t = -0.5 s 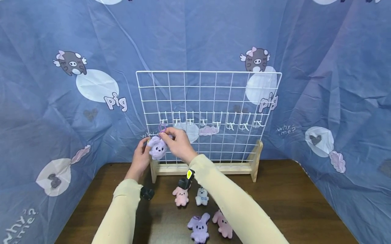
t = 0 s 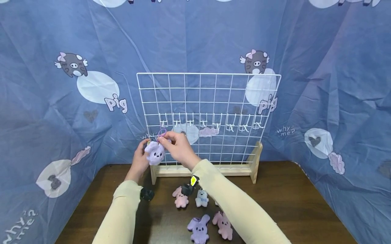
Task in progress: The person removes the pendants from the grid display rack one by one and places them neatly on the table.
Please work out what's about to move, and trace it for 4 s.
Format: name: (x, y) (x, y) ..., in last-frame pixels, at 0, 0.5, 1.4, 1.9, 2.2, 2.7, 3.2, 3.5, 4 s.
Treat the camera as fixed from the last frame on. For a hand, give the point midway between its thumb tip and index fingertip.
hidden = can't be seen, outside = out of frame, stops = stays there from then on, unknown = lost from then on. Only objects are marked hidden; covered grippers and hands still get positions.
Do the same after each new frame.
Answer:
purple plush bunny pendant: (156, 154) (162, 168) (168, 192) (169, 207) (168, 220) (168, 229) (164, 229) stops
right hand: (159, 139) (164, 152) (170, 176) (170, 190) (170, 202) (169, 210) (167, 212) stops

